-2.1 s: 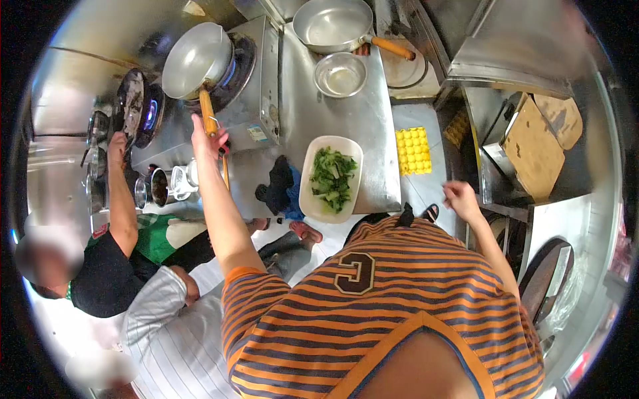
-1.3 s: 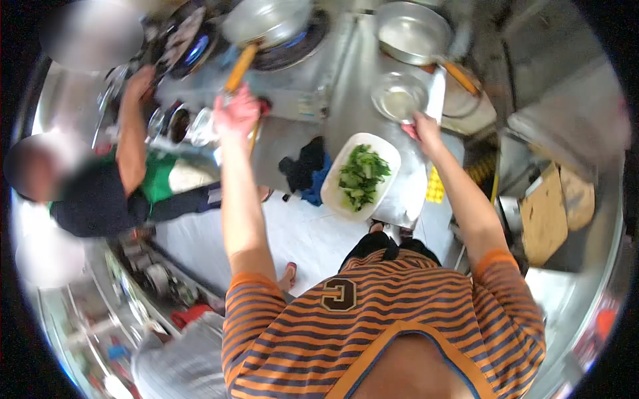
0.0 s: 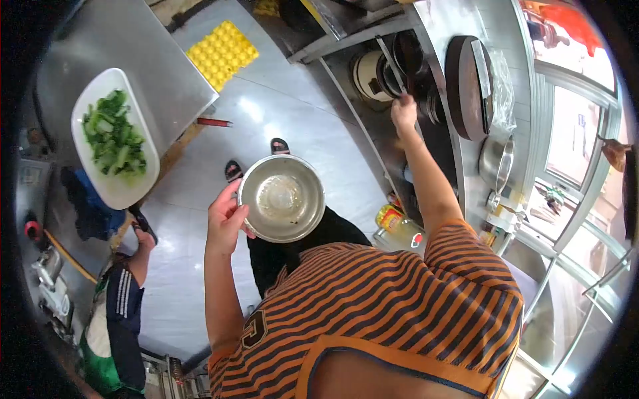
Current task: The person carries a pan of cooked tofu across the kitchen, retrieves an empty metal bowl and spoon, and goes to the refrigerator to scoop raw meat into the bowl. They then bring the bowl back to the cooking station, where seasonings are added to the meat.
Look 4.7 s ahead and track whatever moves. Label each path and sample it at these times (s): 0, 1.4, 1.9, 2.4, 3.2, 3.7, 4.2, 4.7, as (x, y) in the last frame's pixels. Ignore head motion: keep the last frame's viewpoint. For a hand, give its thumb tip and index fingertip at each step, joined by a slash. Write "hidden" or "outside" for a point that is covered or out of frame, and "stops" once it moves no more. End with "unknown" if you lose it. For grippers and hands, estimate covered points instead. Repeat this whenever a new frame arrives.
small steel bowl: (282, 198) (387, 211) (431, 287) (424, 327) (413, 350) (425, 346) (458, 315) (465, 294)
round steel spoon: hidden (448, 226) (429, 313) (412, 341) (395, 365) (406, 357) (441, 331) (462, 304)
left hand: (247, 207)/(241, 180) (365, 199)/(365, 171) (432, 275)/(437, 262) (430, 316)/(431, 312) (418, 341)/(417, 340) (429, 340)/(429, 337) (460, 310)/(461, 306) (467, 292)/(468, 289)
right hand: (395, 99)/(401, 94) (440, 243)/(437, 240) (418, 321)/(418, 318) (407, 342)/(408, 339) (395, 365)/(394, 363) (406, 358)/(403, 356) (442, 330)/(439, 332) (463, 303)/(460, 305)

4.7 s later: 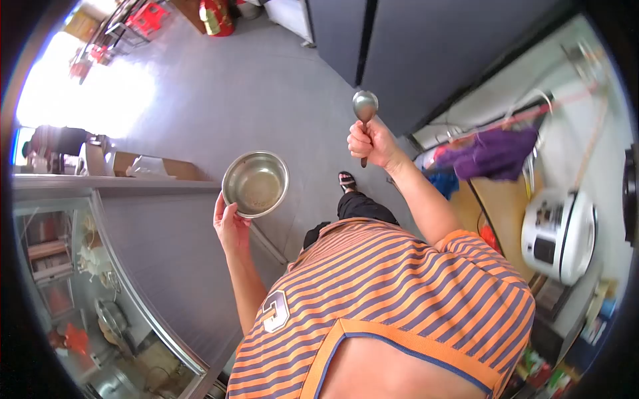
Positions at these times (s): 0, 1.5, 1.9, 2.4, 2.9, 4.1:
small steel bowl: (255, 185) (297, 342) outside outside outside outside
round steel spoon: (364, 122) (251, 291) (333, 383) (267, 361) outside hidden
left hand: (229, 202)/(221, 186) (319, 353)/(315, 358) outside outside outside outside
right hand: (354, 117)/(368, 138) (248, 287)/(252, 281) (331, 383)/(330, 378) (269, 359)/(270, 360) outside outside

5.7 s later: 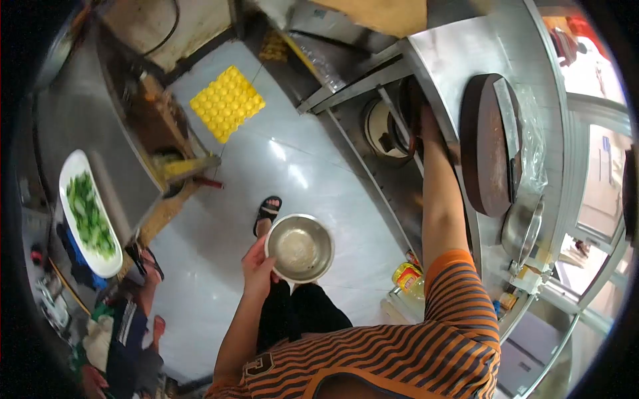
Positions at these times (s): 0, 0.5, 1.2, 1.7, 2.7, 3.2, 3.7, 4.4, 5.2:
small steel bowl: (299, 248) (372, 268) (420, 381) outside (465, 362) (493, 333) (512, 316) (509, 321) (486, 331)
long steel spoon: hidden (435, 186) outside outside (475, 361) (506, 343) (512, 337) (503, 362) (481, 342)
dark gray refrigerator door: hidden hidden hidden (461, 299) (461, 299) (496, 359) (498, 353) (460, 369) (455, 364)
left hand: (275, 255)/(269, 233) (351, 272)/(355, 245) (425, 379)/(432, 371) (422, 397)/(423, 395) (465, 364)/(469, 359) (493, 335)/(496, 330) (514, 314)/(516, 310) (514, 316)/(513, 316) (489, 329)/(488, 327)
right hand: (426, 108)/(422, 110) (434, 199)/(431, 197) outside outside (471, 364)/(470, 363) (504, 345)/(504, 345) (510, 340)/(510, 341) (503, 359)/(500, 361) (481, 342)/(479, 343)

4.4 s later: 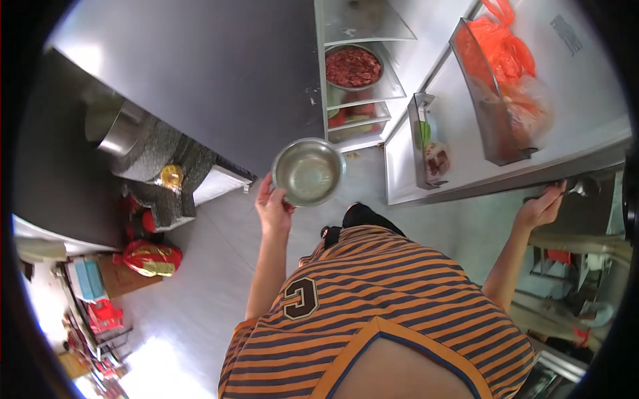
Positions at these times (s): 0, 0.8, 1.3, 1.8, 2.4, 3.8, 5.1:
small steel bowl: (309, 173) (352, 110) (352, 119) (351, 122) (353, 126) (351, 119) (347, 105)
long steel spoon: (571, 191) (381, 82) (379, 71) (383, 79) (383, 89) (385, 76) (368, 82)
left hand: (283, 190)/(275, 172) (347, 121)/(338, 115) (347, 128)/(337, 122) (347, 131)/(337, 125) (348, 135)/(340, 129) (347, 130)/(337, 122) (344, 113)/(334, 107)
right hand: (555, 187)/(557, 174) (387, 90)/(387, 90) (377, 70)/(379, 75) (380, 79)/(378, 84) (380, 91)/(378, 96) (378, 81)/(378, 87) (377, 87)/(373, 85)

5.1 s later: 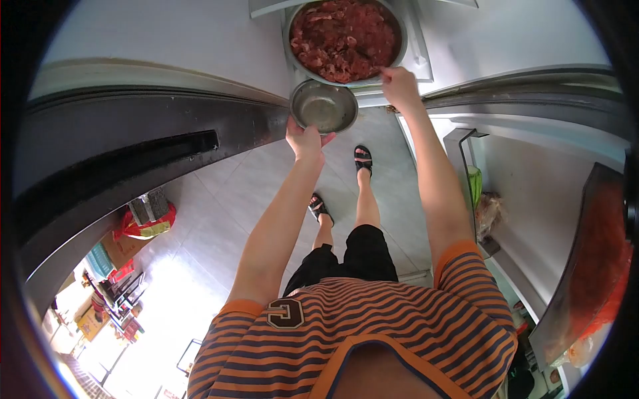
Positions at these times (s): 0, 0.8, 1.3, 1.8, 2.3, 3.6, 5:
long steel spoon: (369, 63) (342, 97) (346, 93) (353, 84) (363, 52) (353, 67) (374, 55)
right hand: (384, 76)/(379, 69) (361, 103)/(355, 100) (359, 104)/(350, 95) (370, 89)/(363, 81) (369, 63)/(366, 53) (366, 81)/(361, 73) (388, 69)/(385, 58)

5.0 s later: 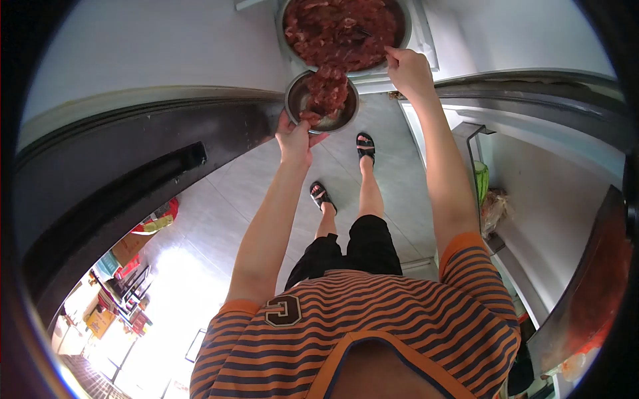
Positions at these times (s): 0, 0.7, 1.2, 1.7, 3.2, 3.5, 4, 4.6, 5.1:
long steel spoon: (375, 43) (368, 59) (339, 99) hidden (363, 64) (359, 62) (352, 67) (370, 26) outside
right hand: (391, 58)/(387, 47) (377, 70)/(376, 67) (355, 101)/(349, 94) (343, 65)/(340, 63) (381, 73)/(373, 68) (370, 71)/(363, 63) (363, 89)/(356, 79) (378, 43)/(373, 35) (373, 11)/(372, 2)

